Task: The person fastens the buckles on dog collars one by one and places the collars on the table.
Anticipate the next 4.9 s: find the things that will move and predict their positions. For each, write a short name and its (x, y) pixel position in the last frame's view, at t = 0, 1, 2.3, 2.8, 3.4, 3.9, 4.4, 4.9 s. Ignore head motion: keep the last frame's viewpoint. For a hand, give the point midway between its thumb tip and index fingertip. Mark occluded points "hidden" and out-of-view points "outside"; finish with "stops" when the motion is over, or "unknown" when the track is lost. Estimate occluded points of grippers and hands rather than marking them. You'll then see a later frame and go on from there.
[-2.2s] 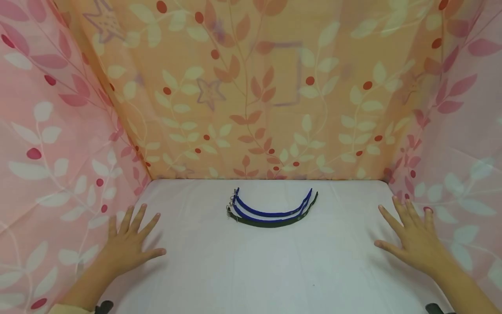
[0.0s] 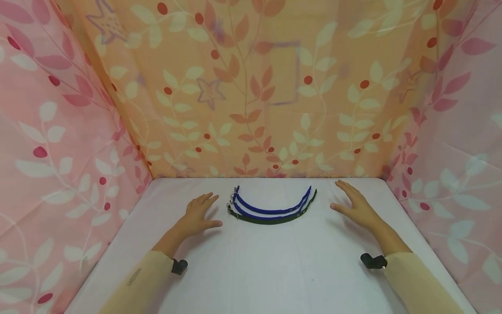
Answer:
dark green dog collar: (271, 222) (271, 222) (273, 230) (274, 230) (277, 232) (283, 234) (287, 255) (280, 259)
left hand: (218, 210) (228, 212) (222, 222) (216, 218) (214, 207) (218, 197) (237, 214) (255, 228)
right hand: (333, 195) (314, 194) (329, 210) (335, 214) (341, 206) (342, 192) (315, 208) (282, 239)

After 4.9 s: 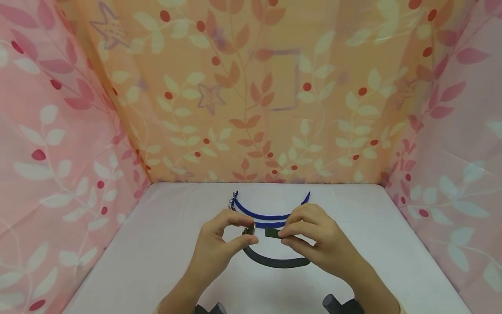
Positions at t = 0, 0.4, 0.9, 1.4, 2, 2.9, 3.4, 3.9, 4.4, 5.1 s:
dark green dog collar: (279, 263) (276, 275) (268, 272) (270, 275) (265, 272) (265, 260) (262, 257) (259, 255) (267, 260) (269, 261)
left hand: (254, 232) (268, 248) (264, 240) (262, 240) (252, 230) (270, 237) (264, 228) (263, 230) (267, 240) (254, 228)
right hand: (281, 243) (270, 248) (269, 250) (269, 248) (267, 249) (287, 221) (287, 221) (285, 233) (274, 240) (273, 234)

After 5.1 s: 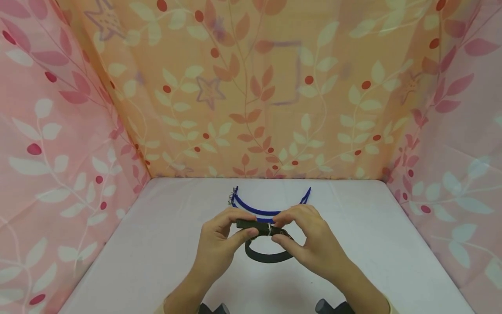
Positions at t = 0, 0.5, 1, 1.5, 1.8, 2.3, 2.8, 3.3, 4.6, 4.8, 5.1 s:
dark green dog collar: (268, 258) (272, 256) (271, 261) (269, 257) (267, 255) (265, 254) (266, 259) (266, 260) (268, 226) (269, 216) (269, 212)
left hand: (254, 225) (262, 227) (268, 232) (271, 234) (266, 228) (264, 229) (266, 231) (268, 233) (243, 213) (245, 210) (249, 210)
right hand: (272, 231) (278, 225) (276, 228) (277, 226) (275, 228) (277, 227) (283, 233) (285, 235) (291, 225) (294, 221) (294, 222)

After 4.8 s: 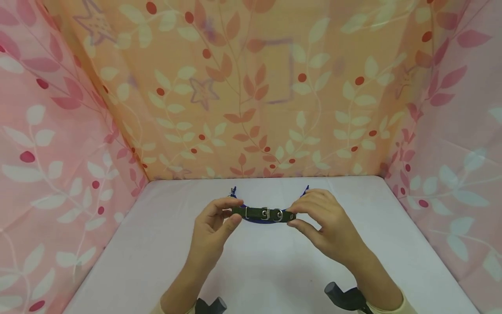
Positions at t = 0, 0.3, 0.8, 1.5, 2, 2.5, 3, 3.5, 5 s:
dark green dog collar: (263, 216) (261, 214) (265, 204) (258, 201) (188, 225) hidden (175, 235) (185, 233) (187, 256)
left hand: (239, 211) (243, 210) (242, 209) (237, 214) (212, 228) (195, 232) (187, 233) stops
right hand: (287, 221) (286, 221) (288, 216) (283, 209) (254, 219) (232, 225) (221, 232) (216, 234) (223, 237)

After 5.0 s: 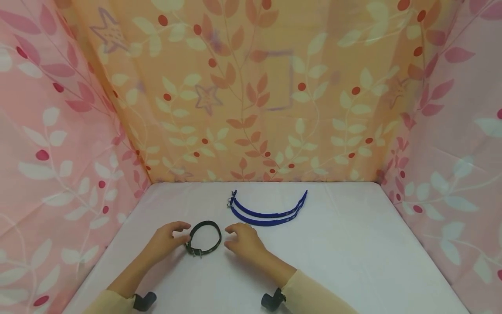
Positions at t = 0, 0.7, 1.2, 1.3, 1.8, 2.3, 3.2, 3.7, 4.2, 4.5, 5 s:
blue dog collar: (267, 223) (267, 223) (267, 223) (267, 223) (267, 223) (267, 223) (262, 223) (260, 221) (262, 225) (265, 227) (256, 229)
left hand: (188, 233) (215, 223) (231, 219) (233, 218) (237, 210) (230, 201) (228, 202) (229, 205) (230, 203) (233, 200) (232, 195)
right hand: (223, 238) (244, 227) (262, 221) (266, 220) (288, 210) (304, 201) (303, 200) (304, 201) (307, 199) (306, 195) (303, 191)

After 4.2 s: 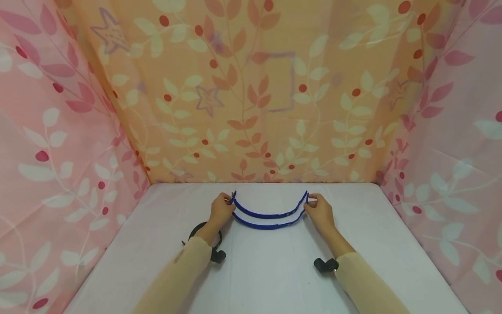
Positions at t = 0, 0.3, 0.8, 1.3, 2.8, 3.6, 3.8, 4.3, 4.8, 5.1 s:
blue dog collar: (267, 228) (272, 230) (273, 235) (259, 226) (262, 242) (253, 251) (251, 246) (261, 245) (277, 240) (270, 236)
left hand: (230, 204) (233, 201) (234, 197) (232, 201) (260, 232) (258, 230) (248, 222) (251, 224) (258, 226) (261, 230)
right hand: (307, 200) (307, 196) (304, 192) (297, 195) (270, 232) (265, 243) (265, 246) (266, 242) (270, 236) (277, 225)

